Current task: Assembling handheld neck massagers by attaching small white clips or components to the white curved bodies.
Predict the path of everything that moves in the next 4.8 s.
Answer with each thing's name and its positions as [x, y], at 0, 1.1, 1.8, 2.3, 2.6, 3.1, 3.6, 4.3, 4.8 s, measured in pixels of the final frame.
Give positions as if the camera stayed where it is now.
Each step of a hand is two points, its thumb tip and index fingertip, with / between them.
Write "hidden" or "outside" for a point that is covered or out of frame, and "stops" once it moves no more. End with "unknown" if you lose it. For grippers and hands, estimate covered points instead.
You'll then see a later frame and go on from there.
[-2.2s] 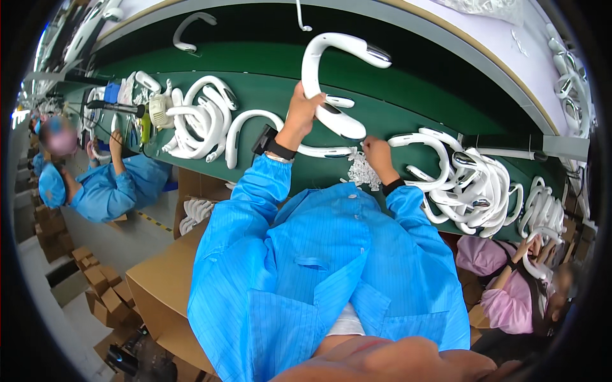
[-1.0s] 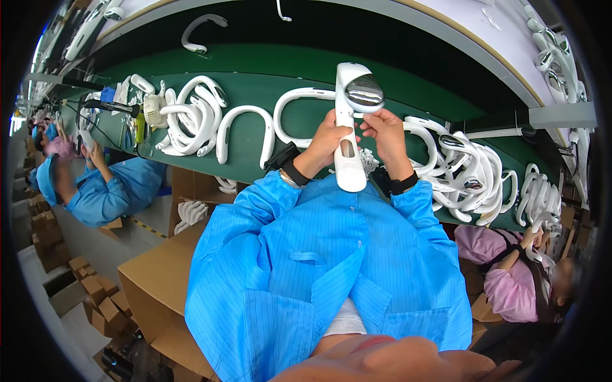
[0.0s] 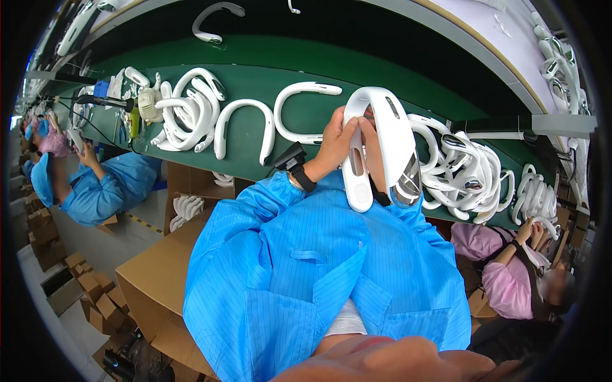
white curved neck massager: [373, 105] [370, 106] [449, 141] [530, 204] [520, 197] [512, 185] [521, 169] hidden hidden
white curved neck massager: [203, 16] [203, 16] [203, 16] [203, 16] [203, 16] [203, 16] [276, 12] [297, 31] [348, 62]
left hand: [356, 122]/[358, 111] [354, 117]/[360, 113] [451, 158]/[446, 144] [506, 173]/[507, 156] [429, 105]/[424, 97] [311, 85]/[307, 82] [261, 49]/[263, 32] [293, 34]/[292, 37] [332, 95]/[335, 88]
right hand: [371, 130]/[368, 124] [373, 121]/[370, 112] [448, 159]/[454, 144] [502, 222]/[499, 217] [500, 203]/[494, 204] [502, 206]/[493, 211] [456, 197]/[459, 190] [368, 155]/[368, 152] [387, 139]/[382, 134]

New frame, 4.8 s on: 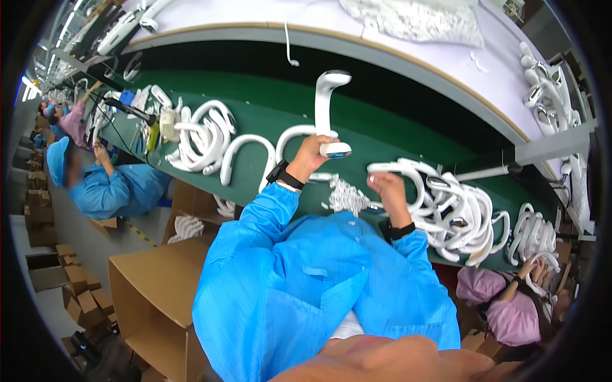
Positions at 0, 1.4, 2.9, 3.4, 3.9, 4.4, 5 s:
white curved neck massager: [323, 107] [354, 144] [373, 150] [377, 151] [385, 159] [383, 143] [392, 135]
small white clip: [372, 179] [373, 161] hidden hidden hidden hidden hidden
left hand: [329, 141]/[333, 135] [350, 175]/[354, 158] [362, 176]/[363, 159] [364, 171]/[367, 159] [369, 174]/[368, 156] [367, 161]/[371, 153] [397, 162]/[402, 167]
right hand: [376, 181]/[372, 177] [378, 166]/[376, 158] [369, 174]/[368, 172] [373, 169]/[373, 170] [375, 162]/[375, 160] [378, 162]/[379, 158] [410, 194]/[388, 196]

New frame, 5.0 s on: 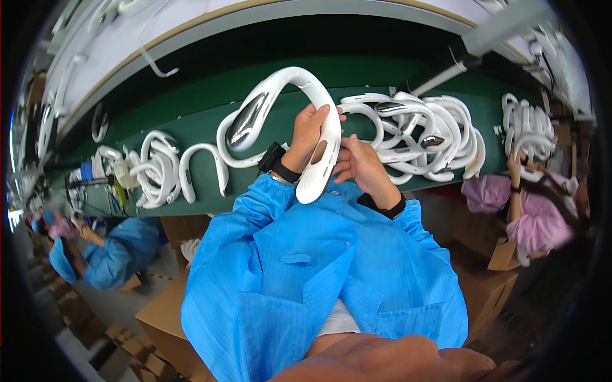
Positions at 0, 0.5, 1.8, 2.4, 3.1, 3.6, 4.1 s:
white curved neck massager: [304, 84] [423, 91] [433, 144] [444, 123] [457, 105] [511, 120] [488, 119]
left hand: [326, 108]/[336, 109] [430, 124]/[431, 121] [445, 142]/[445, 136] [447, 141]/[445, 128] [452, 129]/[452, 121] [398, 121]/[395, 119] [275, 160]/[277, 164]
right hand: [353, 136]/[333, 146] [428, 171]/[414, 162] [456, 152]/[457, 137] [454, 144]/[451, 128] [456, 170]/[436, 158] [492, 140]/[485, 139] [480, 137]/[477, 141]

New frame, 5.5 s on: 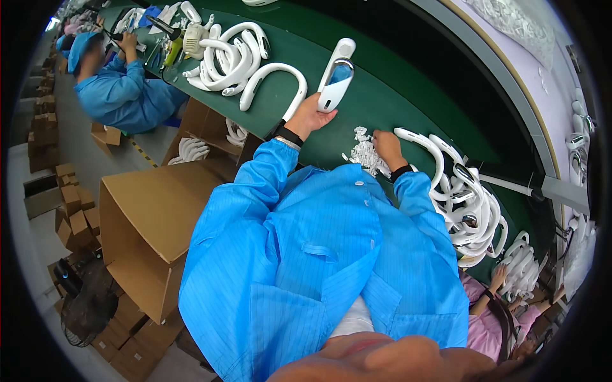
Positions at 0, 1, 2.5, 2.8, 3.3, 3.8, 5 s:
white curved neck massager: [338, 74] [321, 87] [325, 101] [332, 104] [354, 89] [370, 95] [412, 122]
small white clip: hidden [392, 132] [350, 130] [336, 126] hidden hidden hidden
left hand: [324, 96]/[331, 101] [322, 87]/[317, 78] [317, 133]/[307, 121] [329, 135]/[332, 119] [345, 122]/[349, 104] [354, 112]/[360, 104] [397, 132]/[405, 129]
right hand: [375, 142]/[377, 140] [394, 136]/[391, 137] [356, 133]/[352, 131] [342, 128]/[340, 126] [350, 118]/[349, 115] [369, 118]/[368, 114] [407, 132]/[402, 127]

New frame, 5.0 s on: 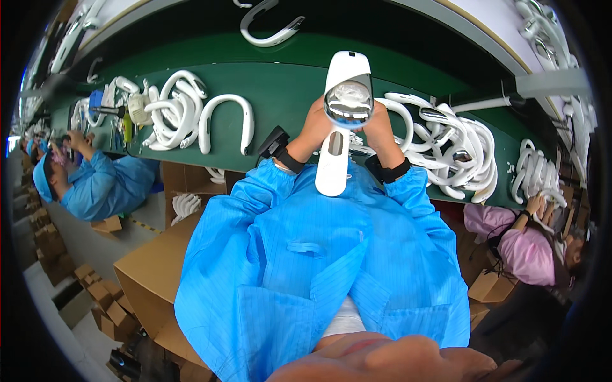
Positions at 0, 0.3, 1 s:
white curved neck massager: [346, 95] [366, 108] [515, 166]
left hand: [344, 110]/[351, 103] [369, 139]/[375, 123] [504, 162]/[509, 145]
right hand: [354, 105]/[347, 102] [375, 117]/[372, 112] [490, 203]/[487, 192]

